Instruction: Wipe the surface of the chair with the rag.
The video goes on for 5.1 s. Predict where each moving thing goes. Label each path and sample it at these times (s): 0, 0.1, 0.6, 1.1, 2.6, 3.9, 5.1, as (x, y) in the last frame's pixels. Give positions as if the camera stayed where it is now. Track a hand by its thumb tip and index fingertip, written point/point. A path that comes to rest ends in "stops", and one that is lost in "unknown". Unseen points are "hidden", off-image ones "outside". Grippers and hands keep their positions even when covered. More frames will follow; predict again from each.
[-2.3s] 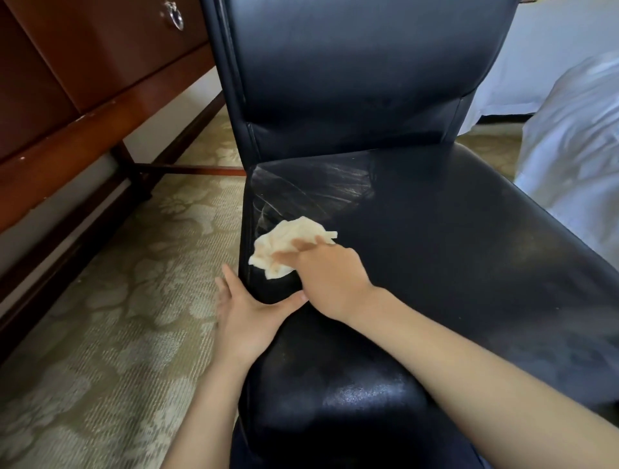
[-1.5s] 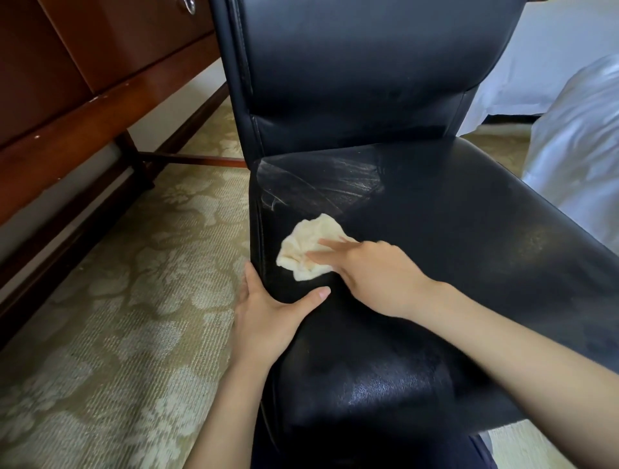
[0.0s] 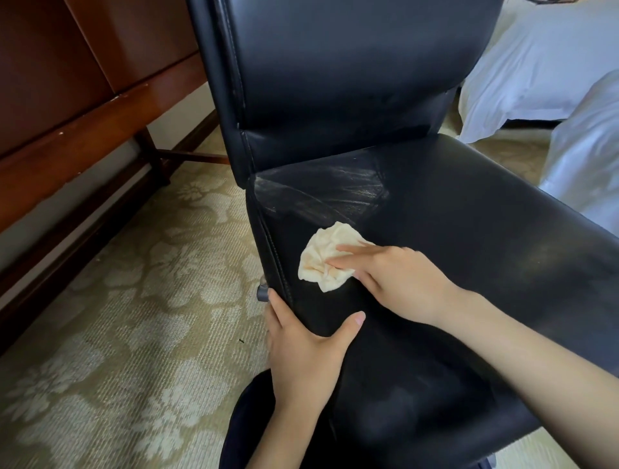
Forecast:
cream cloth rag: (331, 253) (324, 249) (318, 240) (365, 259) (361, 181) (256, 230) (246, 221)
black leather office chair: (387, 193) (384, 194) (378, 196) (374, 195) (350, 203) (358, 191) (355, 186)
left hand: (362, 311)/(268, 278) (368, 316)/(272, 284) (347, 280)/(283, 244) (311, 228)/(257, 237) (334, 251)/(254, 238) (328, 251)/(242, 245) (338, 253)/(244, 246)
right hand: (357, 267)/(328, 266) (350, 259)/(320, 259) (338, 253)/(309, 249) (386, 263)/(359, 257) (366, 191)/(369, 191) (262, 241)/(259, 243) (255, 225)/(245, 225)

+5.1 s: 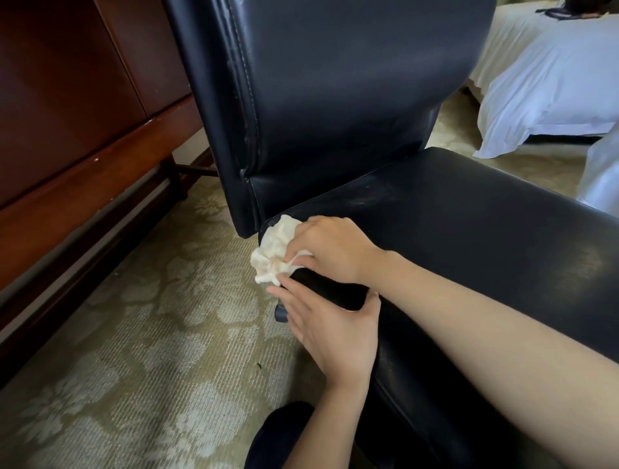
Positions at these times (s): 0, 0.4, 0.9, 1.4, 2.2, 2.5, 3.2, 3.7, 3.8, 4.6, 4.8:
cream cloth rag: (277, 248) (253, 225) (311, 252) (248, 229) (320, 241) (271, 216) (336, 238) (379, 179) (350, 186) (373, 173) (387, 166)
black leather office chair: (397, 213) (397, 209) (392, 203) (383, 206) (396, 199) (392, 208) (397, 200) (380, 218) (378, 231) (385, 210) (383, 204)
left hand: (377, 284)/(275, 274) (358, 283)/(275, 272) (376, 280)/(274, 271) (373, 283)/(273, 272) (375, 284)/(282, 270) (372, 287)/(281, 271) (374, 284)/(284, 269) stops
right hand: (287, 252)/(275, 251) (275, 220)/(265, 217) (326, 264)/(310, 263) (257, 231)/(256, 220) (349, 246)/(324, 244) (300, 216)/(288, 208) (368, 247)/(360, 239) (402, 186)/(394, 182) (369, 192)/(357, 187) (403, 176)/(399, 172) (403, 171)/(405, 168)

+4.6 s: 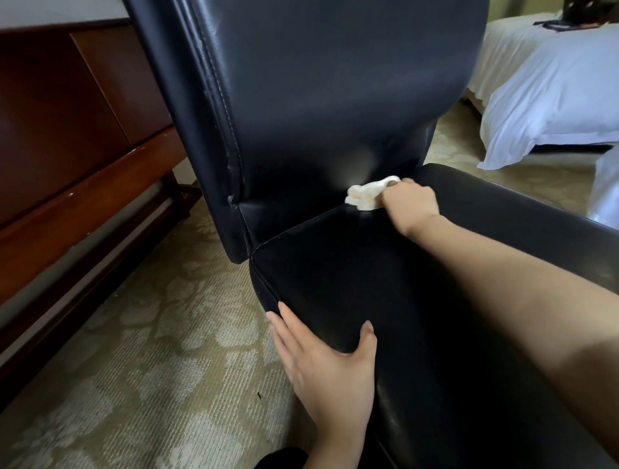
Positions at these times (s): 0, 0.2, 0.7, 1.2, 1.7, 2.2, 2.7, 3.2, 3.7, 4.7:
cream cloth rag: (368, 193) (382, 186) (309, 217) (267, 239) (238, 271) (282, 258) (424, 204) (402, 217) (258, 244) (337, 202)
black leather office chair: (377, 237) (375, 231) (382, 207) (380, 229) (371, 236) (387, 232) (396, 244) (387, 253) (387, 233) (366, 240)
left hand: (370, 321)/(275, 301) (370, 320)/(276, 299) (368, 323)/(275, 301) (371, 324)/(277, 303) (364, 326)/(277, 305) (369, 312)/(264, 291) (365, 309)/(275, 285) (359, 307)/(274, 286) (360, 311)/(275, 286) (358, 307)/(273, 279)
right hand: (399, 197)/(396, 192) (400, 191)/(402, 187) (326, 207)/(317, 204) (286, 234)/(279, 227) (254, 256)/(244, 251) (312, 265)/(286, 262) (454, 217)/(448, 207) (420, 234)/(402, 226) (281, 246)/(260, 243) (359, 198)/(346, 193)

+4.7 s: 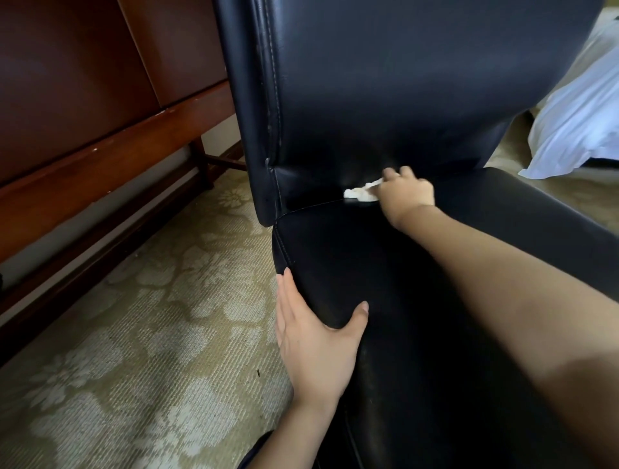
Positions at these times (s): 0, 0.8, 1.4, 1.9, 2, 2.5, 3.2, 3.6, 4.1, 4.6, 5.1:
cream cloth rag: (364, 192) (343, 197) (286, 214) (280, 223) (282, 230) (311, 268) (435, 426) (406, 347) (445, 358) outside outside
black leather office chair: (392, 237) (426, 206) (413, 218) (414, 226) (420, 228) (431, 244) (450, 282) (440, 278) (469, 294) stops
left hand: (372, 306)/(288, 263) (374, 309)/(284, 268) (372, 307)/(277, 272) (323, 308)/(274, 273) (317, 314)/(269, 274) (309, 305)/(269, 272) (309, 293)/(279, 273) (339, 317)/(298, 290) (391, 336)/(349, 299) (361, 317)/(340, 282) (356, 310)/(336, 275)
right hand: (388, 191)/(375, 184) (361, 204)/(358, 189) (310, 223)/(302, 212) (299, 243)/(270, 232) (304, 248)/(270, 240) (337, 292)/(297, 283) outside/(442, 466) (459, 374)/(395, 351) (496, 402)/(435, 367) outside outside

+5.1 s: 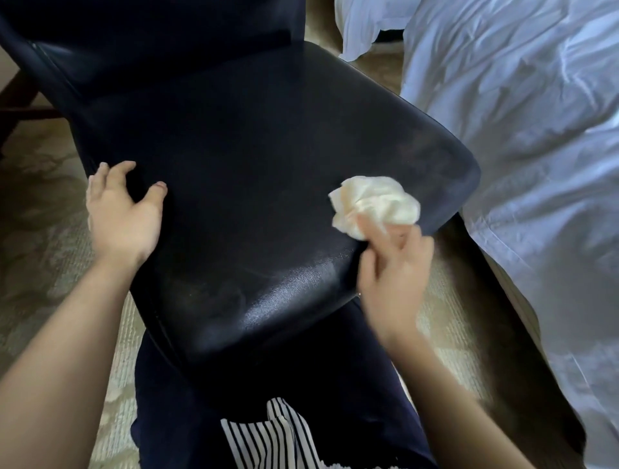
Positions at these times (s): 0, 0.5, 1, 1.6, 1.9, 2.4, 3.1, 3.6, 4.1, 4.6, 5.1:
cream cloth rag: (373, 205) (338, 204) (335, 170) (397, 161) (381, 180) (362, 170) (395, 148) (405, 150) (430, 121) (394, 214) (379, 230)
black leather office chair: (251, 135) (249, 129) (240, 114) (248, 112) (263, 114) (273, 105) (284, 110) (305, 107) (319, 137) (305, 150) (297, 161)
left hand: (155, 179)/(128, 159) (156, 166)/(125, 151) (329, 204)/(297, 169) (302, 224)/(289, 187) (241, 224)/(233, 181) (364, 197)/(334, 147) (357, 210)/(348, 166) (337, 221)/(337, 181) (352, 218)/(351, 172) (344, 216)/(345, 175) (340, 213)/(344, 173)
right hand: (370, 254)/(354, 221) (367, 232)/(340, 213) (371, 184)/(340, 173) (432, 181)/(402, 166) (416, 201)/(387, 186) (399, 181)/(370, 172) (418, 181)/(395, 160) (430, 176)/(415, 152) (429, 160)/(430, 134) (392, 262)/(393, 237) (395, 269)/(391, 243)

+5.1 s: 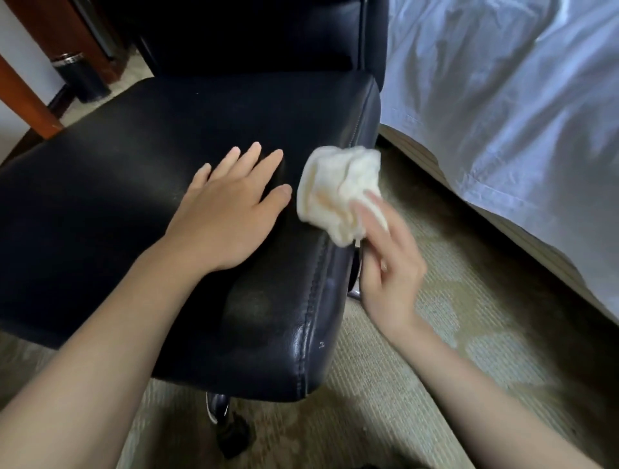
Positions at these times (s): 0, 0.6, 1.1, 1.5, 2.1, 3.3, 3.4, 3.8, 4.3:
cream cloth rag: (339, 191) (369, 148) (309, 299) (293, 272) (296, 317) (344, 165) (360, 137) (368, 132) (329, 179)
black leather office chair: (213, 131) (219, 130) (213, 135) (212, 139) (208, 146) (240, 137) (239, 132) (231, 129) (256, 114)
left hand: (282, 179)/(280, 138) (286, 177)/(281, 138) (281, 191)/(274, 160) (280, 192)/(272, 149) (281, 185)/(272, 150) (262, 208)/(271, 159) (257, 209)/(269, 163) (221, 225)/(246, 183) (312, 204)/(302, 142)
right hand: (374, 234)/(357, 202) (370, 196)/(375, 158) (340, 346)/(327, 319) (317, 294)/(318, 284) (307, 361)/(315, 345) (354, 190)/(356, 187) (364, 166)/(365, 165) (365, 152)/(369, 153) (332, 207)/(337, 204)

